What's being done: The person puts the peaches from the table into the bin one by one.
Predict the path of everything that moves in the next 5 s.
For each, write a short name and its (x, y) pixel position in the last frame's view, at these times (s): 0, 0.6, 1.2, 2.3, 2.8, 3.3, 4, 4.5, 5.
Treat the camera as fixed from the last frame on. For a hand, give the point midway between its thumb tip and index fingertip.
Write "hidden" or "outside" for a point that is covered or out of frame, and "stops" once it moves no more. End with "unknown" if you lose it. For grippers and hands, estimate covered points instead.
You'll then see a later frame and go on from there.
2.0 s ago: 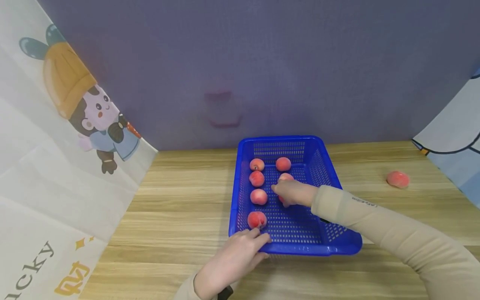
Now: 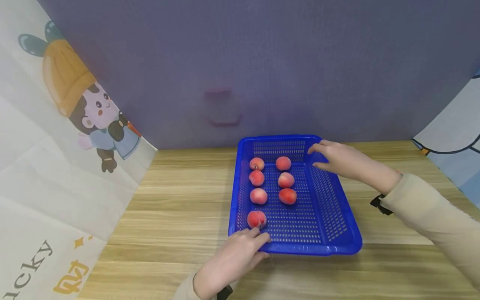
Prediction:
red-pink peach: (398, 179) (398, 179) (398, 179) (398, 179) (396, 177) (396, 177) (396, 178) (397, 172) (396, 164)
right hand: (315, 160) (349, 152) (374, 153) (394, 170) (397, 174) (399, 178) (399, 178) (398, 173) (396, 163)

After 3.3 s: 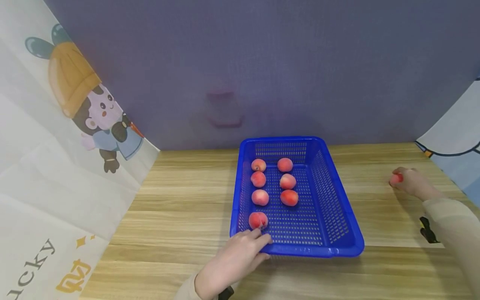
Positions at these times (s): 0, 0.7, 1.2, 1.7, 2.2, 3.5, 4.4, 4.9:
red-pink peach: (397, 179) (397, 180) (399, 174) (397, 165) (390, 158) (358, 150) (321, 163) (303, 185)
right hand: (401, 180) (400, 180) (400, 175) (398, 165) (391, 158) (358, 153) (325, 169) (305, 189)

